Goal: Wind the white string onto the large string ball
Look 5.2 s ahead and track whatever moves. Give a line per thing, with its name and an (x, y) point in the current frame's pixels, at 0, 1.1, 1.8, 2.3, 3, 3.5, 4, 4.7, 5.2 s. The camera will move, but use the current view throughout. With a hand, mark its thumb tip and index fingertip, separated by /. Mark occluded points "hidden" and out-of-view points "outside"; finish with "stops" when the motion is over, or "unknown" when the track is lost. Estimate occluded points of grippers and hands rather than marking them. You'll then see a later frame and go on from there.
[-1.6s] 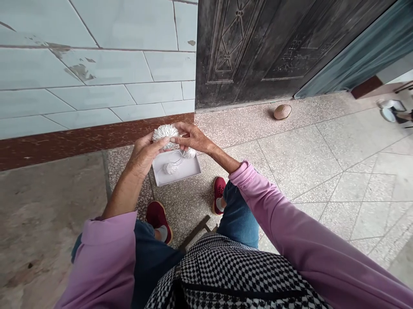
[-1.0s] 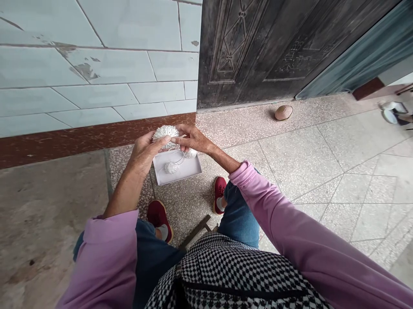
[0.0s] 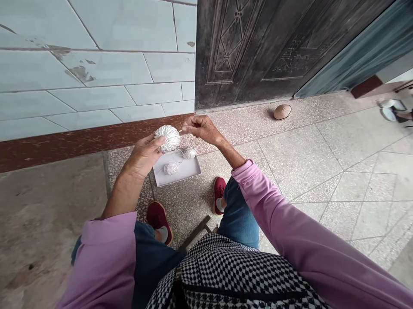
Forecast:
large white string ball: (167, 138) (154, 132) (172, 142) (170, 141) (166, 137) (168, 138) (172, 146) (179, 155) (181, 143)
left hand: (169, 136)/(166, 133) (164, 135)/(148, 126) (176, 140)/(170, 137) (172, 141)/(172, 135) (166, 138)/(167, 130) (167, 140)/(169, 133) (170, 148)/(175, 140) (181, 162)/(183, 146) (182, 147)/(180, 138)
right hand: (175, 130)/(187, 132) (155, 160)/(164, 163) (164, 123)/(182, 133) (171, 121)/(183, 131) (171, 128)/(176, 133) (167, 130)/(179, 139) (174, 143)/(175, 147) (181, 148)/(182, 152) (183, 135)/(182, 137)

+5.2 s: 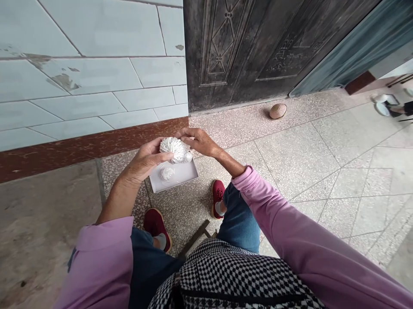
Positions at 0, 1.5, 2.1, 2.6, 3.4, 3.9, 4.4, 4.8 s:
large white string ball: (174, 149) (169, 142) (165, 135) (158, 137) (161, 139) (152, 134) (163, 139) (163, 140)
left hand: (176, 154)/(173, 144) (166, 144)/(169, 136) (165, 134)/(165, 132) (167, 138)/(154, 133) (166, 138)/(157, 133) (154, 132)/(150, 128) (165, 138)/(161, 133) (165, 139)/(162, 133)
right hand: (177, 140)/(176, 142) (168, 146)/(178, 147) (174, 149)/(176, 152) (170, 153)/(173, 159) (168, 157)/(175, 161) (174, 156)/(172, 154) (162, 147)/(175, 147) (163, 148)/(175, 148)

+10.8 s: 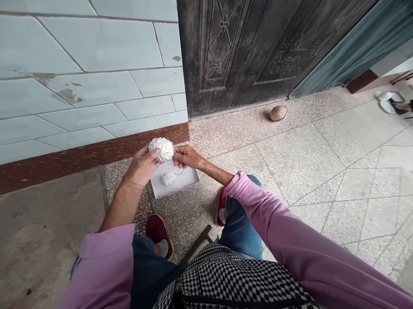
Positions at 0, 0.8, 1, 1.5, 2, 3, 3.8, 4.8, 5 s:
large white string ball: (161, 149) (169, 150) (170, 149) (168, 148) (168, 148) (168, 148) (157, 144) (156, 146) (160, 148)
left hand: (165, 150)/(161, 144) (173, 151)/(168, 145) (172, 148)/(168, 144) (171, 146)/(170, 143) (172, 142)/(167, 145) (172, 149)/(168, 144) (162, 142)/(153, 138) (165, 146)/(152, 141) (170, 151)/(158, 140)

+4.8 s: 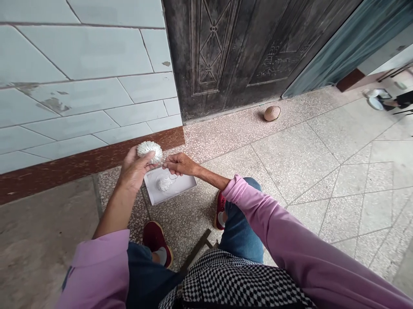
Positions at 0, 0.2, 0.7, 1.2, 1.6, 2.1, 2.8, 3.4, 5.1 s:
large white string ball: (150, 153) (154, 154) (140, 148) (145, 151) (169, 167) (154, 154) (167, 165) (167, 161) (142, 153)
left hand: (159, 152)/(146, 147) (165, 157)/(152, 146) (142, 144)/(141, 143) (154, 151)/(143, 145) (172, 170)/(169, 163) (155, 156)/(155, 150) (172, 167)/(169, 167) (170, 164)/(167, 157) (140, 149)/(138, 151)
right hand: (162, 167)/(164, 169) (163, 168)/(165, 170) (165, 164)/(165, 166) (158, 161)/(168, 164) (166, 146)/(178, 152) (162, 151)/(169, 156) (162, 151)/(177, 153) (163, 144)/(176, 149) unknown

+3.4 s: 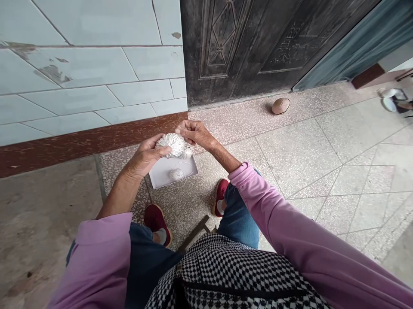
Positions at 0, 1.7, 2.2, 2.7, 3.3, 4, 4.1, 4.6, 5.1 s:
large white string ball: (171, 145) (146, 135) (150, 133) (152, 135) (157, 137) (147, 136) (150, 139) (167, 147) (144, 135)
left hand: (174, 147)/(171, 141) (144, 130)/(141, 132) (147, 131)/(145, 132) (152, 135)/(151, 131) (158, 136)/(158, 133) (160, 140)/(143, 131) (163, 144)/(150, 134) (166, 146)/(165, 144) (156, 140)/(141, 128)

